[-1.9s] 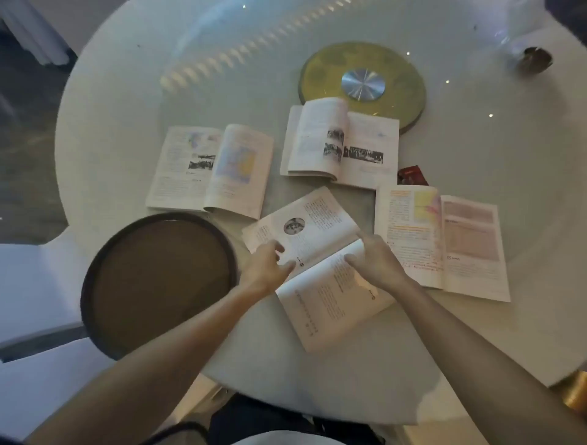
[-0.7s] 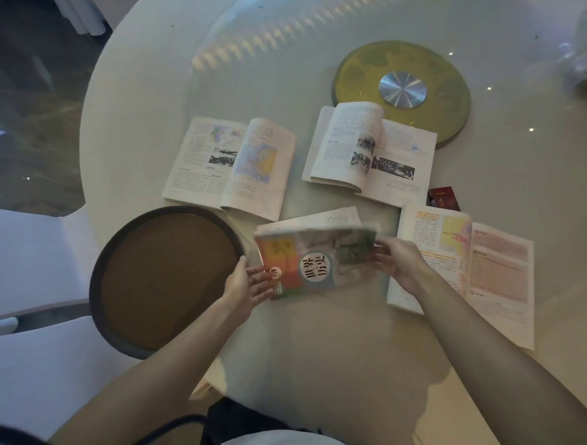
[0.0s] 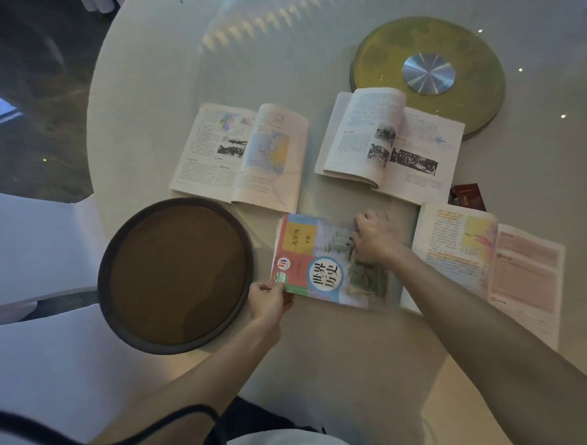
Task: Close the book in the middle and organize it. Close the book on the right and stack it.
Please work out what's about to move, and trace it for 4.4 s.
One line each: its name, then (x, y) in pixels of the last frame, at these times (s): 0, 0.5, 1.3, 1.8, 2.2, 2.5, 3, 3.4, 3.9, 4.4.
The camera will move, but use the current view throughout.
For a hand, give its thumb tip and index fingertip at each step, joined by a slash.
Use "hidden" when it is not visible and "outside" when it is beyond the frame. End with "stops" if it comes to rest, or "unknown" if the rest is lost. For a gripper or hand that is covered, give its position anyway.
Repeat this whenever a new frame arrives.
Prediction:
world history textbook with ship cover: (330, 261) (352, 265) (346, 256) stops
Chinese history textbook with horse chariot cover: (491, 272) (491, 272) (491, 272) (491, 272) (481, 277) (485, 281) (494, 285) (502, 277) (454, 258) (355, 251)
left hand: (283, 284)/(276, 285) (322, 241)/(317, 223) (356, 247)/(347, 223) (439, 270)/(404, 260) (436, 283)/(398, 271) (462, 289)/(434, 289) (457, 283)/(448, 270) (506, 309)/(513, 295) (419, 260)/(400, 250) (324, 257)/(315, 255)
right hand: (359, 233)/(360, 228) (387, 278)/(395, 281) (406, 277)/(402, 282) (521, 314)/(533, 311) (538, 330)/(555, 338) (544, 339)/(537, 338) (562, 342)/(560, 326) (532, 298)/(515, 290) (495, 280)/(495, 262) (387, 269)/(383, 264)

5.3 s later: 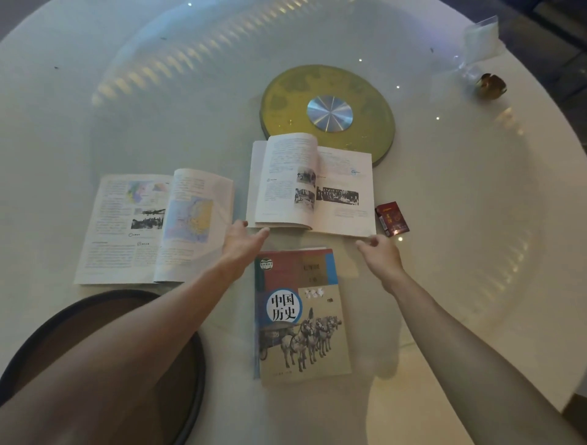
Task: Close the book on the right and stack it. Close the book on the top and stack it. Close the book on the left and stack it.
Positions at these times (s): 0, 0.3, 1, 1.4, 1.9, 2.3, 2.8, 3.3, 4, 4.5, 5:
Chinese history textbook with golden cover: (313, 186) (314, 186) (312, 176) (327, 172) (333, 210) (307, 279) (300, 311) (297, 310) (295, 320) stops
left hand: (267, 228)/(247, 224) (272, 207)/(247, 214) (278, 191)/(269, 173) (324, 226)/(333, 198) (285, 231)/(290, 241) (272, 304)/(263, 292) (265, 336)/(261, 324) (267, 342)/(270, 326) (169, 264)/(162, 258) (90, 257)/(68, 255) (85, 253)/(89, 255)
right hand: (358, 242)/(363, 244) (362, 223)/(365, 227) (358, 217)/(353, 205) (344, 185)/(328, 184) (372, 207)/(355, 201) (350, 295)/(343, 302) (342, 333)/(341, 334) (336, 334)/(333, 338) (257, 262)/(263, 258) (209, 238)/(216, 245) (187, 233)/(190, 233)

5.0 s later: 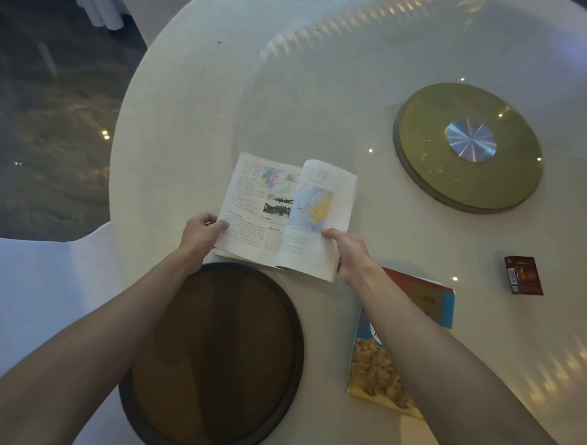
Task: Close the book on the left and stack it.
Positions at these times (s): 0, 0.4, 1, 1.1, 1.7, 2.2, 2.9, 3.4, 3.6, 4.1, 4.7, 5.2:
world history textbook with pale front page: (286, 216) (301, 211) (340, 240) (347, 239) (419, 260) (453, 293) (475, 315) (438, 357) (423, 360) (409, 351) (403, 343) (418, 337)
left hand: (225, 224)/(226, 226) (248, 218)/(247, 208) (342, 290)/(360, 286) (335, 308)/(351, 318) (399, 265)/(397, 250) (470, 264)/(463, 246) (449, 332)/(461, 316) (405, 358)/(406, 328) (381, 352)/(374, 337) (375, 351)/(369, 331) (367, 340)/(370, 341) (386, 328)/(384, 321)
right hand: (321, 233)/(319, 232) (348, 224)/(340, 217) (389, 245)/(378, 248) (409, 246)/(397, 250) (513, 249)/(502, 256) (540, 311)/(499, 295) (526, 347)/(514, 318) (485, 373)/(473, 362) (464, 382)/(470, 357) (448, 370)/(437, 368) (447, 359)/(439, 367) (457, 356)/(443, 350)

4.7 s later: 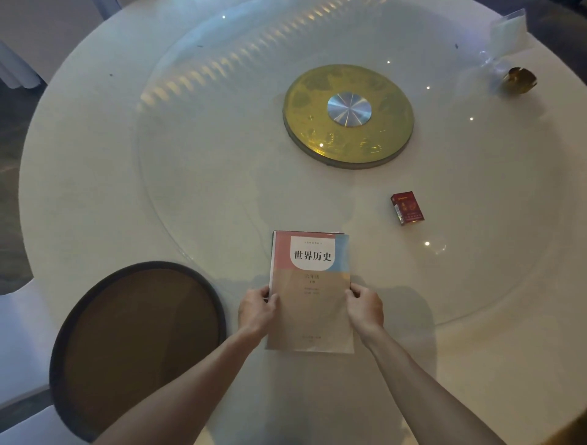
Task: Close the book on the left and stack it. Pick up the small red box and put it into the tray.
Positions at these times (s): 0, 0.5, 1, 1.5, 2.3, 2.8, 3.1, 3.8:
world history textbook with pale front page: (310, 291) (320, 281) (337, 257) stops
small red box: (406, 208) (406, 208) (406, 208) (406, 208) (406, 204) (312, 212) (221, 255) (176, 311)
left hand: (274, 295)/(281, 296) (286, 279)/(290, 276) (304, 260)/(306, 260) (358, 197)/(354, 190) (397, 193)/(391, 191) (292, 213)/(289, 209) (201, 262)/(197, 260) (156, 321)/(155, 322)
right hand: (350, 294)/(346, 303) (355, 288)/(346, 287) (371, 261)/(363, 264) (412, 237)/(416, 235) (414, 214)/(417, 210) (319, 224)/(325, 221) (237, 258)/(239, 254) (185, 298)/(193, 295)

